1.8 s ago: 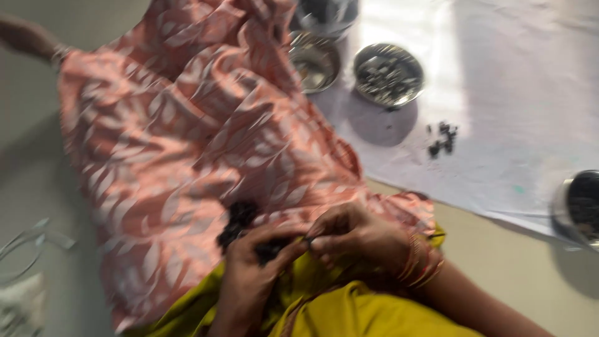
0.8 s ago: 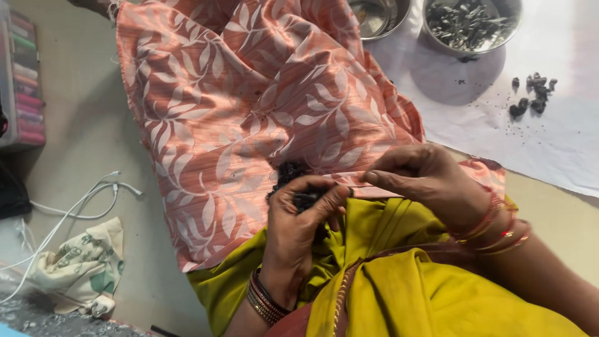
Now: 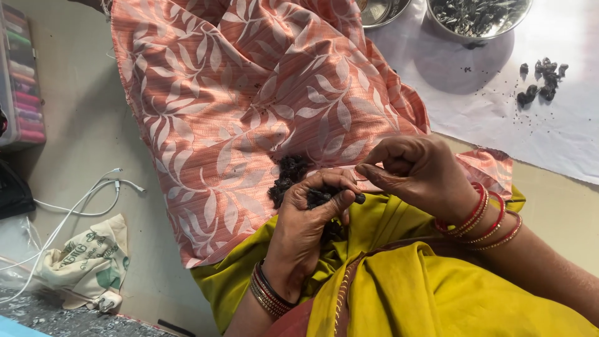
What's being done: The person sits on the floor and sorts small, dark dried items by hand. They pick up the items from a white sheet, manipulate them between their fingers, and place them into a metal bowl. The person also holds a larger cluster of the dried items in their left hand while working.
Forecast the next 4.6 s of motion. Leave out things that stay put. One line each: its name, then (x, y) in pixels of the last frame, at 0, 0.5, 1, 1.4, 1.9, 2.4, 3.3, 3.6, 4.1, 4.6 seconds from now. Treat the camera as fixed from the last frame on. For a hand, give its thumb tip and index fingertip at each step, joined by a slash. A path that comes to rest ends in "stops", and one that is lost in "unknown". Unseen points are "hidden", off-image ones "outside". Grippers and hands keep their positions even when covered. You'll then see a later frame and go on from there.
cluster of dark dried items: (307, 192) (308, 194) (316, 199) (310, 193) (310, 194) (309, 193) (305, 193) (307, 192) (320, 203) (316, 199)
left hand: (351, 194)/(352, 188) (344, 187)/(339, 182) (366, 207)/(374, 201) (349, 191)/(343, 173) (346, 188)/(342, 179) (349, 193)/(346, 180) (339, 183)/(332, 177) (343, 187)/(333, 180) (370, 215)/(370, 207) (359, 202)/(357, 184)
right hand: (363, 173)/(372, 176) (361, 201)/(366, 200) (377, 164)/(387, 166) (389, 155)/(400, 154) (389, 162)/(396, 161) (389, 165)/(393, 163) (368, 203)/(377, 203) (363, 217)/(368, 216) (371, 187)/(369, 187) (386, 168)/(395, 167)

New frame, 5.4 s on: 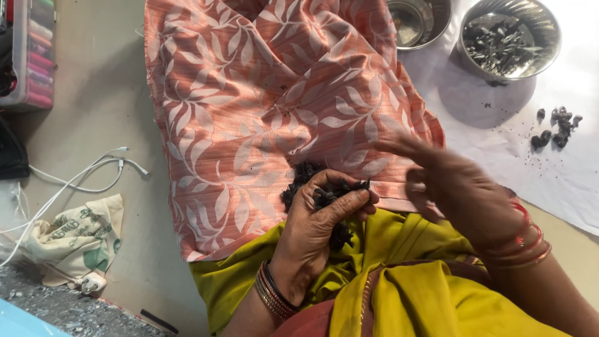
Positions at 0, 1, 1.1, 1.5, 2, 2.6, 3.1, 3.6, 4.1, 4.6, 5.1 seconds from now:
cluster of dark dried items: (326, 194) (318, 191) (319, 191) (320, 199) (324, 207) (328, 208) (322, 195) (323, 197) (319, 195) (318, 194) (321, 200)
left hand: (357, 193)/(353, 183) (344, 188)/(344, 175) (346, 191)/(347, 175) (364, 208)/(362, 198) (378, 234)/(378, 222) (379, 237)/(375, 223) (361, 200)/(349, 190) (359, 199)/(356, 185) (346, 190)/(344, 176) (345, 192)/(345, 182) (361, 208)/(359, 200)
right hand: (460, 173)/(410, 168) (446, 206)/(358, 188) (437, 202)/(362, 198) (454, 154)/(397, 166) (509, 136)/(486, 135) (482, 153)/(468, 175) (428, 189)/(386, 188) (457, 158)/(371, 137) (413, 229)/(356, 173) (416, 190)/(368, 194) (501, 124)/(499, 136)

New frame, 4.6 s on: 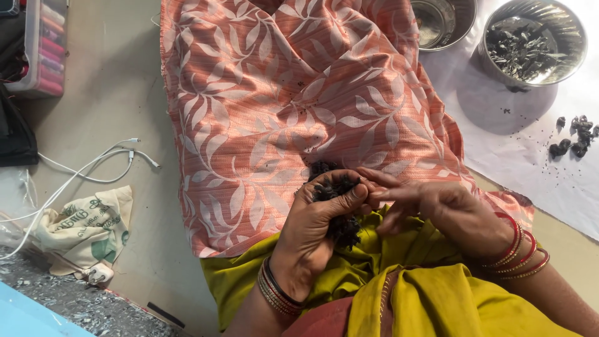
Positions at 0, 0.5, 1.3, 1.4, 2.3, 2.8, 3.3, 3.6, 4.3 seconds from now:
cluster of dark dried items: (332, 192) (335, 199) (342, 201) (343, 200) (345, 195) (339, 189) (345, 200) (353, 209) (327, 198)
left hand: (360, 191)/(360, 181) (377, 209)/(375, 200) (383, 209)/(381, 196) (383, 205)/(380, 194) (386, 200)/(380, 190) (359, 181)/(364, 170) (396, 222)/(394, 215) (410, 252)/(411, 240) (363, 190)/(354, 181)
right hand: (435, 191)/(382, 193) (521, 127)/(518, 139) (484, 174)/(467, 159) (443, 199)/(418, 163) (547, 157)/(421, 127) (457, 220)/(380, 196) (496, 135)/(456, 133) (505, 133)/(461, 143) (476, 153)/(454, 134)

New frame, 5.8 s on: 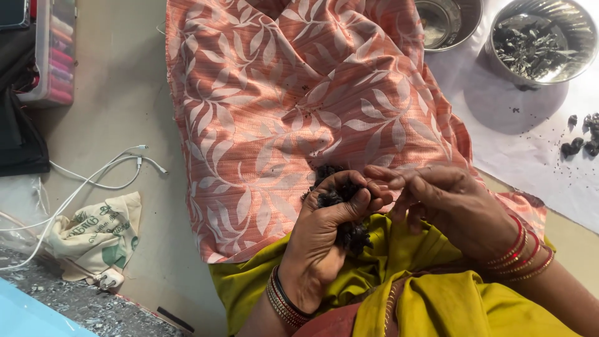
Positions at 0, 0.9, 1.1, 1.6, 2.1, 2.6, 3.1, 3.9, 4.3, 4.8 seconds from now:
cluster of dark dried items: (337, 197) (360, 214) (348, 209) (330, 203) (328, 197) (333, 194) (331, 200) (328, 205) (317, 198) (323, 196)
small dark dried bud: (576, 145) (576, 145) (576, 145) (576, 145) outside outside (390, 205) (317, 229) (320, 209) (329, 201)
left hand: (361, 190)/(362, 180) (398, 240)/(397, 228) (385, 238)/(388, 224) (366, 222)/(371, 218) (366, 210)/(367, 206) (371, 202)/(370, 196) (386, 202)/(394, 202) (388, 228)/(391, 224) (364, 200)/(373, 195) (366, 190)/(366, 184)
right hand: (416, 181)/(386, 186) (531, 173)/(532, 171) (537, 179)/(525, 175) (588, 169)/(585, 149) (572, 162)/(573, 145) (594, 144)/(597, 143) (416, 198)/(414, 202) (398, 213)/(402, 213) (394, 208)/(375, 200) (398, 190)/(396, 186)

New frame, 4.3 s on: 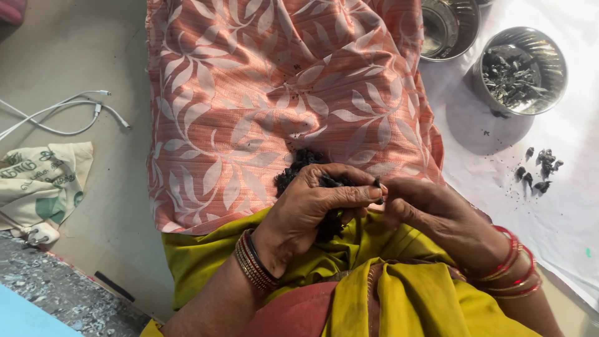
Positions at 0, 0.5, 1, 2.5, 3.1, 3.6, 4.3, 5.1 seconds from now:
cluster of dark dried items: (320, 183) (322, 183) (325, 186) (331, 188) (333, 182) (323, 179) (326, 182) (340, 201)
small dark dried bud: (378, 187) (379, 181) (388, 182) (404, 181) hidden hidden hidden hidden
left hand: (371, 192)/(379, 189) (369, 183)/(368, 177) (372, 189)/(371, 182) (376, 197)/(373, 184) (373, 189)/(373, 180) (354, 175)/(357, 167) (371, 191)/(374, 178) (384, 219)/(386, 205)
right hand: (397, 204)/(374, 195) (398, 188)/(395, 184) (392, 188)/(395, 190) (414, 184)/(415, 185) (578, 235)/(484, 203) (428, 245)/(367, 181) (449, 167)/(386, 184) (485, 166)/(481, 155)

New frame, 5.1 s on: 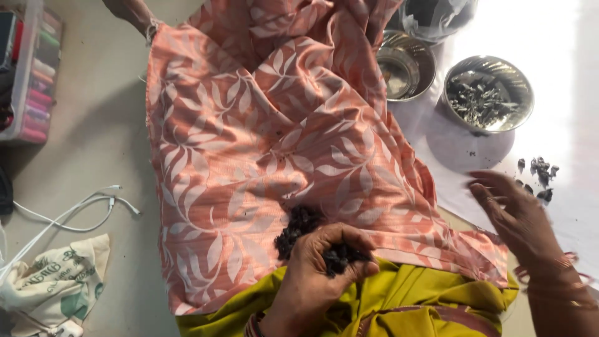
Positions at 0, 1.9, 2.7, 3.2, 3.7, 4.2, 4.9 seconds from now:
cluster of dark dried items: (328, 253) (311, 229) (312, 241) (308, 232) (307, 233) (308, 229) (320, 246)
left hand: (373, 265)/(371, 251) (332, 218)/(337, 208) (358, 254)/(358, 243) (344, 228)/(342, 216) (340, 227)/(337, 217) (326, 221)/(328, 208) (363, 269)/(369, 262)
right hand: (474, 188)/(471, 176) (388, 277)/(356, 251) (501, 185)/(474, 196) (392, 253)/(382, 252) (488, 180)/(401, 161) (409, 235)/(341, 219) (494, 178)/(485, 183)

